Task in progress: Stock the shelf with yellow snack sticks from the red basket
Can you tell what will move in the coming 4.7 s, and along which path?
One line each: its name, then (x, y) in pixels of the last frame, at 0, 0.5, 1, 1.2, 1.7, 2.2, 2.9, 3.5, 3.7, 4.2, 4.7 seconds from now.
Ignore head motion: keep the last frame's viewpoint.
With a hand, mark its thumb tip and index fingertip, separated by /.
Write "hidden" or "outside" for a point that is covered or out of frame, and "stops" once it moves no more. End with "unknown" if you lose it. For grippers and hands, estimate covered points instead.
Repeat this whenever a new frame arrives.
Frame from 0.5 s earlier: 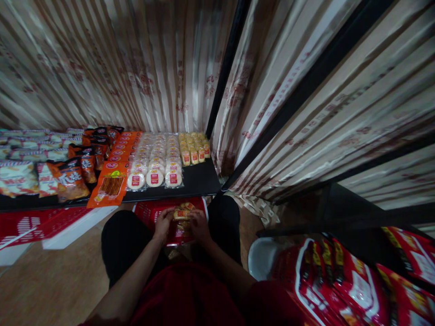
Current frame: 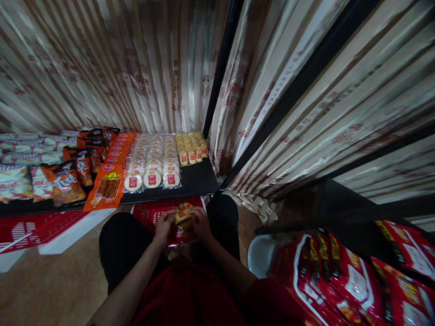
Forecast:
yellow snack stick with red label: (182, 216) (187, 215) (190, 214) (191, 212) (191, 204) (191, 200) (190, 196) (189, 191) (189, 188) (190, 182) (190, 175)
left hand: (177, 215)/(175, 212) (183, 219)/(180, 213) (190, 222)/(188, 212) (191, 220)/(189, 210) (190, 212)/(187, 205) (190, 208)/(187, 202) (190, 204)/(187, 200) (188, 199)/(187, 195) (188, 197)/(188, 193) (187, 191)/(191, 185) (189, 183)/(192, 177)
right hand: (194, 216)/(188, 215) (198, 214)/(192, 213) (199, 210)/(193, 210) (200, 208)/(193, 209) (200, 204)/(193, 203) (198, 203)/(192, 201) (197, 200)/(192, 197) (195, 195)/(192, 192) (195, 194)/(191, 190) (197, 187)/(193, 183) (195, 182)/(193, 176)

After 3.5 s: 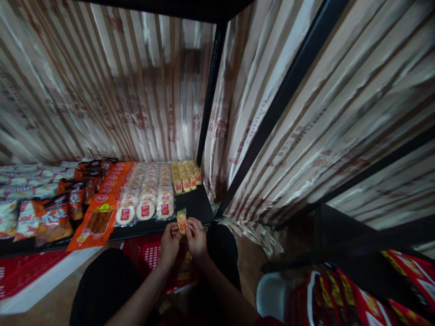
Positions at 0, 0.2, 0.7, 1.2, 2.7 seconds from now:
yellow snack stick with red label: (181, 222) (182, 219) (183, 212) (183, 204) (180, 190)
left hand: (180, 232)/(179, 227) (181, 229)/(180, 224) (180, 222)/(184, 216) (182, 213)/(186, 207) (184, 195)/(185, 193)
right hand: (188, 227)/(185, 223) (188, 225)/(184, 221) (190, 218)/(186, 212) (189, 212)/(186, 205) (187, 196)/(183, 193)

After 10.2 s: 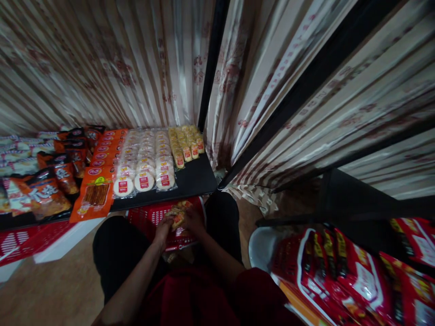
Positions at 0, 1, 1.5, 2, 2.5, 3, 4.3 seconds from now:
yellow snack stick with red label: (178, 219) (181, 210) (185, 191) (190, 178) (193, 172) (192, 165) (189, 158)
left hand: (173, 222)/(173, 219) (184, 219)/(181, 213) (184, 201)/(183, 193) (185, 187)/(187, 180) (185, 181)/(187, 176) (189, 174)/(190, 168) (189, 169)/(191, 164)

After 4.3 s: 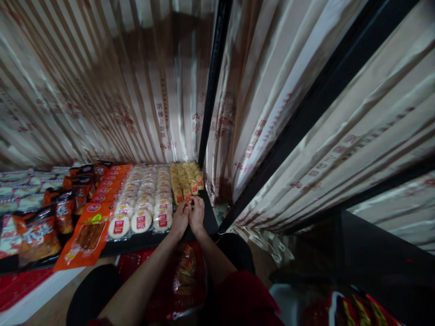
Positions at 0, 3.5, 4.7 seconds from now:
yellow snack stick with red label: hidden (167, 261) (179, 249)
left hand: (186, 208)/(189, 202) (163, 271)/(163, 271) (172, 254)/(169, 257)
right hand: (190, 204)/(189, 199) (181, 265)/(175, 263) (187, 240)/(185, 242)

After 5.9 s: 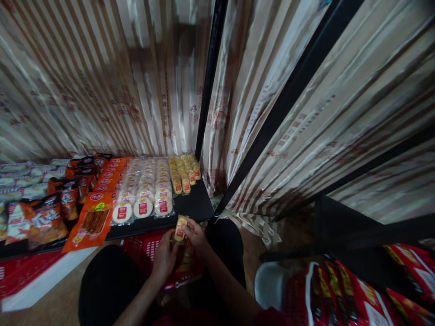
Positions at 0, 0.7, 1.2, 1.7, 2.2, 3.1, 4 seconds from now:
yellow snack stick with red label: (180, 228) (183, 220) (187, 210) (193, 200) (197, 191) (194, 182) (193, 181)
left hand: (178, 241)/(178, 232) (181, 230)/(181, 228) (184, 219)/(185, 217) (189, 207)/(191, 205) (196, 198)/(194, 193) (195, 191)/(193, 187) (195, 193)/(197, 189)
right hand: (182, 225)/(181, 222) (185, 223)/(184, 214) (192, 215)/(191, 205) (195, 208)/(197, 196) (199, 201)/(201, 189) (196, 192)/(199, 181) (196, 194)/(194, 185)

